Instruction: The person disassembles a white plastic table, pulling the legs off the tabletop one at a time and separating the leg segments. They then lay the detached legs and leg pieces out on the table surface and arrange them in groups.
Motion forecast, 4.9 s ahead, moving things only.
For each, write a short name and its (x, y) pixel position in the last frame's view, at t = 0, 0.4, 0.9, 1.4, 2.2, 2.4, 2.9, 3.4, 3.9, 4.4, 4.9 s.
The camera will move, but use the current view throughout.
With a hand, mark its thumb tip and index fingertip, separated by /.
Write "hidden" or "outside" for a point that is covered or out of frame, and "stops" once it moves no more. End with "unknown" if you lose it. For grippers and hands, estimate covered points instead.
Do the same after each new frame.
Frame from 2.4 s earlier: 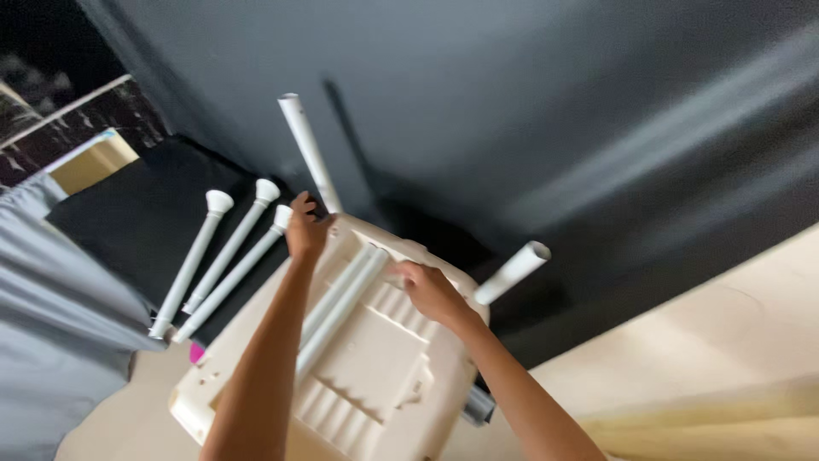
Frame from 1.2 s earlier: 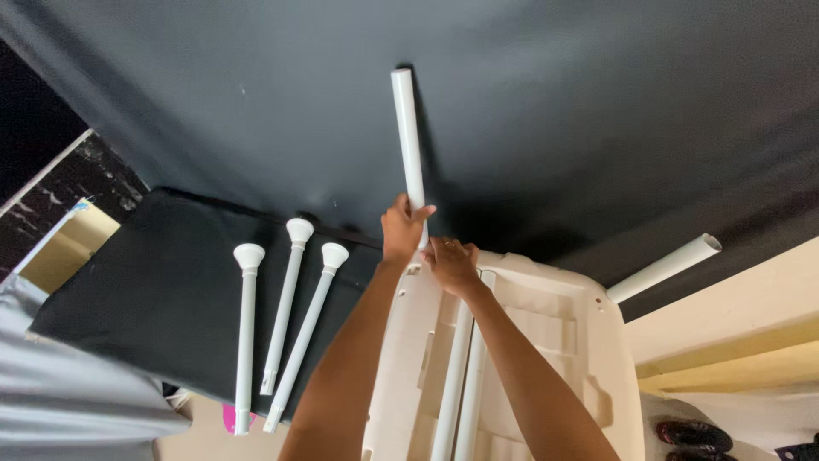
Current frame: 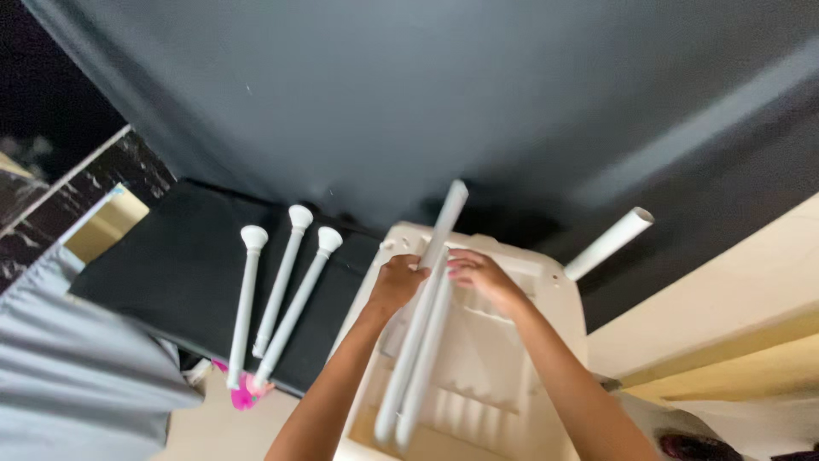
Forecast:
white plastic tabletop: (467, 352) (467, 352) (467, 352) (467, 352) (467, 352) (467, 352) (467, 352) (467, 352) (465, 371) (479, 370) (448, 364)
plain white tube: (424, 295) (449, 328) (438, 333) (439, 340) (429, 350) stops
plain white tube: (608, 245) (608, 245) (608, 245) (608, 245) (599, 251) (595, 251) (606, 249) (590, 253) (569, 257) (569, 254) (579, 257)
left hand: (428, 270)/(420, 262) (455, 337)/(441, 322) (440, 357)/(432, 342) (488, 329)/(477, 319) (605, 271)/(581, 265) (602, 269)/(577, 264) (609, 277)/(589, 262) (593, 280)/(574, 265) (569, 280)/(554, 271) (575, 281)/(554, 271) (576, 285)/(555, 274)
right hand: (456, 270)/(449, 254) (467, 328)/(452, 310) (514, 339)/(495, 325) (624, 307)/(608, 298) (539, 322)/(519, 310) (534, 326)/(519, 312) (538, 323)/(527, 315) (540, 326)/(531, 319) (549, 300)/(528, 302) (536, 310)/(525, 335) (529, 320)/(523, 333)

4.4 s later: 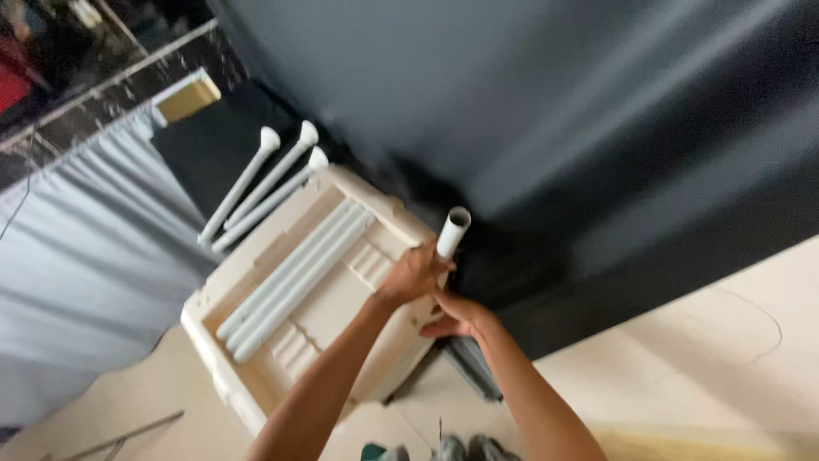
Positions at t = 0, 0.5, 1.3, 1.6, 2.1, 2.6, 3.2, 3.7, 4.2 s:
white plastic tabletop: (314, 301) (315, 291) (359, 292) (364, 288) (375, 290) (382, 295) (385, 288) (390, 287) (389, 295)
left hand: (453, 266)/(440, 249) (451, 271)/(441, 253) (468, 257)/(452, 267) (467, 249)/(456, 265) (474, 254)/(456, 264) (460, 249)/(442, 257) (456, 261)/(438, 262) (459, 236)/(451, 257) (461, 245)/(446, 259)
right hand: (429, 283)/(420, 304) (439, 294)/(435, 304) (417, 293)/(440, 277) (415, 294)/(437, 278) (422, 294)/(438, 284) (453, 282)/(440, 276) (435, 282)/(435, 282) stops

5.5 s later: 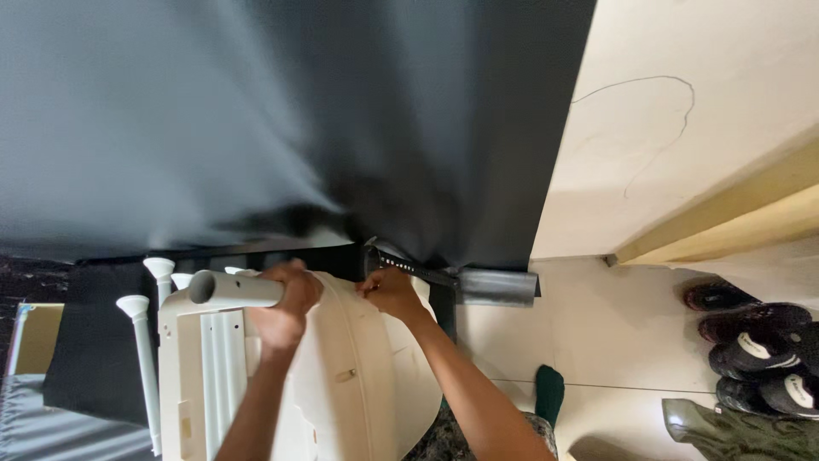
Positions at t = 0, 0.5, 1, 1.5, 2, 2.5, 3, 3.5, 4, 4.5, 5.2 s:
white plastic tabletop: (294, 374) (299, 381) (228, 433) (196, 449) (198, 449) (265, 391) (264, 384) (268, 381) (263, 368) (256, 379) (315, 354)
plain white tube: (243, 291) (117, 261) outside (201, 433) outside (189, 456) (189, 456) (189, 456) (189, 456) (189, 456) (243, 382)
pair of plain white tubes: (215, 382) (215, 382) (215, 382) (215, 382) (215, 382) (215, 382) (215, 382) (215, 382) (215, 382) (215, 382) (265, 337)
left hand: (301, 269)/(293, 293) (203, 227)/(178, 269) (73, 205)/(68, 238) (288, 322)/(276, 324) (328, 346)/(302, 340) (206, 372)/(204, 371) (199, 327)/(205, 330) (211, 335)/(210, 317) (187, 362)/(188, 326) (202, 368)/(201, 348) (276, 341)/(257, 308)
right hand: (363, 294)/(365, 295) (366, 298)/(367, 301) (288, 272)/(291, 256) (281, 354)/(302, 286) (285, 352)/(302, 284) (295, 370)/(336, 296) (302, 353)/(352, 284) (304, 353)/(380, 292) (327, 384)/(384, 333) (314, 371)/(336, 323) (301, 329)/(329, 307)

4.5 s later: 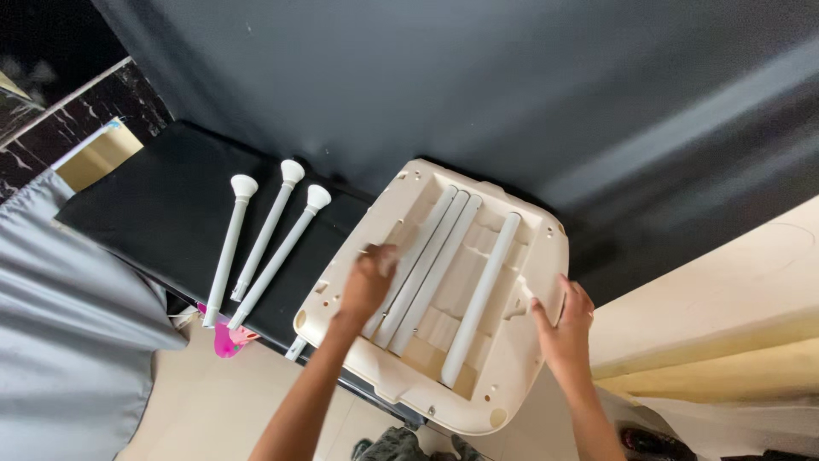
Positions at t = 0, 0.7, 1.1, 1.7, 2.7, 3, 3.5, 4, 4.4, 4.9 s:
plain white tube: (436, 275) (436, 275) (429, 270) (367, 224) (151, 206) (148, 206) (143, 202) (125, 164) stops
plain white tube: (481, 298) (464, 280) (439, 275) (379, 225) (172, 216) (170, 216) (168, 216) (142, 193) stops
pair of plain white tubes: (416, 266) (417, 265) (421, 270) (365, 223) (158, 212) (159, 214) (153, 210) (122, 188) (112, 168) (112, 168)
white lower leg tube: (225, 262) (225, 262) (225, 262) (225, 262) (225, 262) (225, 262) (225, 262) (233, 264) (207, 248) (203, 230)
white flared foot cap: (243, 187) (243, 187) (243, 187) (243, 187) (243, 187) (243, 187) (243, 187) (244, 196) (236, 163) (226, 146)
left hand: (395, 263)/(392, 248) (437, 278)/(412, 247) (440, 279)/(429, 258) (387, 240)/(386, 219) (192, 244)/(197, 239) (201, 246)/(197, 234) (198, 243)/(191, 228) (185, 226)/(175, 204) (261, 184)/(272, 195) (253, 169)/(268, 181)
right hand: (531, 301)/(562, 274) (474, 277)/(503, 271) (464, 264)/(477, 270) (421, 227)/(442, 225) (207, 232)/(230, 234) (209, 235)/(234, 235) (223, 237)/(241, 240) (248, 249)/(270, 245) (234, 222)/(246, 221) (232, 207)/(239, 209)

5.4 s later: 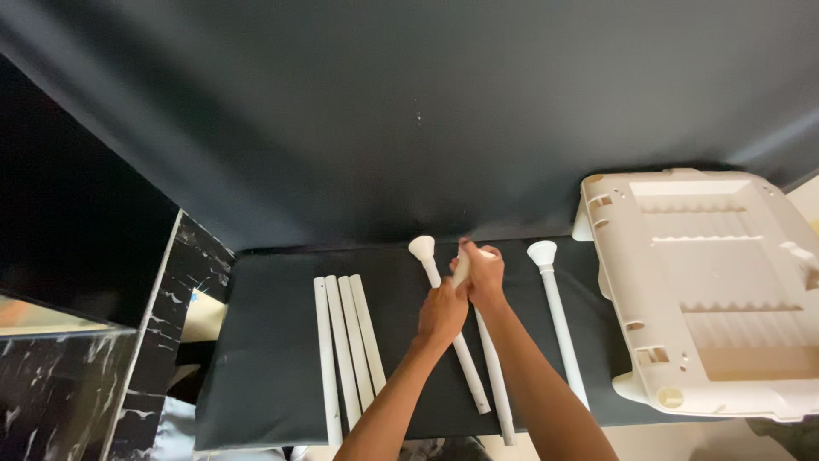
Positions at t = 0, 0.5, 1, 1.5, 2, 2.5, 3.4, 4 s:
white lower leg tube: (447, 307) (410, 371) (392, 374) (391, 370) (400, 342) stops
white lower leg tube: (458, 339) (458, 339) (452, 345) (450, 364) (455, 369) (450, 355) (451, 357) (454, 362)
white flared foot cap: (473, 260) (421, 313) (425, 327) stops
white flared foot cap: (422, 248) (422, 248) (422, 248) (432, 271) (433, 266) (422, 266) (413, 291) (407, 290)
left hand: (467, 281)/(457, 294) (401, 293)/(407, 304) (387, 307)/(374, 309) (390, 304)/(378, 308) (421, 273)/(413, 281) (440, 263)/(436, 270) (428, 291)/(402, 288) (443, 275)/(421, 258)
right hand: (471, 240)/(474, 246) (417, 316)/(430, 300) (428, 333)/(449, 309) (442, 358)/(453, 342) (444, 360)/(448, 347) (435, 347)/(448, 350) (438, 350)/(454, 344) (474, 337)/(484, 336)

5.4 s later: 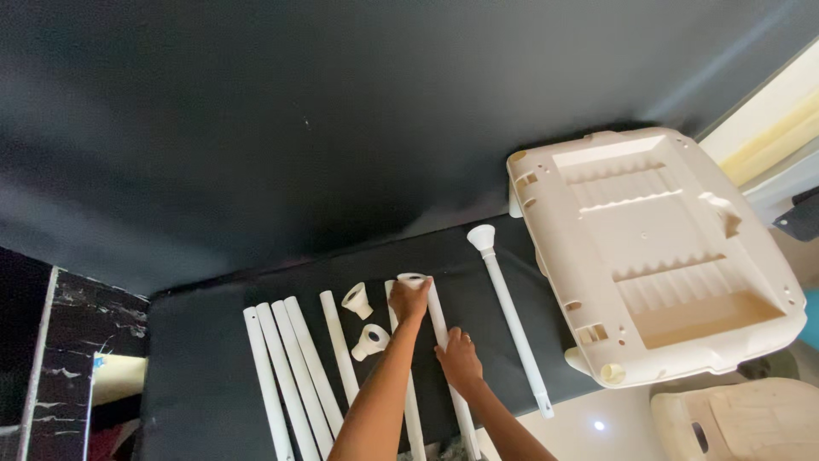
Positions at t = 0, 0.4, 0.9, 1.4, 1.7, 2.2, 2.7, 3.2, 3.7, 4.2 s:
white lower leg tube: (452, 365) (448, 369) (448, 369) (448, 369) (448, 369) (448, 369) (448, 369) (447, 357) (452, 342) (459, 331)
white lower leg tube: (518, 333) (511, 323) (476, 348) (465, 354) (480, 374) (482, 344) (484, 325) stops
white flared foot cap: (481, 238) (481, 238) (429, 242) (417, 253) (393, 233) (443, 269) (442, 274) (447, 278) (451, 287) (409, 316)
left hand: (430, 278)/(402, 282) (423, 281)/(395, 278) (439, 249)/(434, 253) (437, 250)/(434, 261) (415, 235)/(408, 240) (463, 265)/(444, 276) (455, 277)/(440, 279) (443, 280)/(446, 264) (450, 297)/(457, 281) (414, 328)/(413, 309)
right hand: (436, 348)/(452, 333) (487, 319)/(516, 309) (460, 337)/(467, 348) (454, 352)/(469, 352) (463, 362)/(473, 374) (473, 338)/(484, 321) (477, 333)/(492, 310) (441, 366)/(454, 351) (449, 356)/(461, 342) (460, 349)/(473, 333)

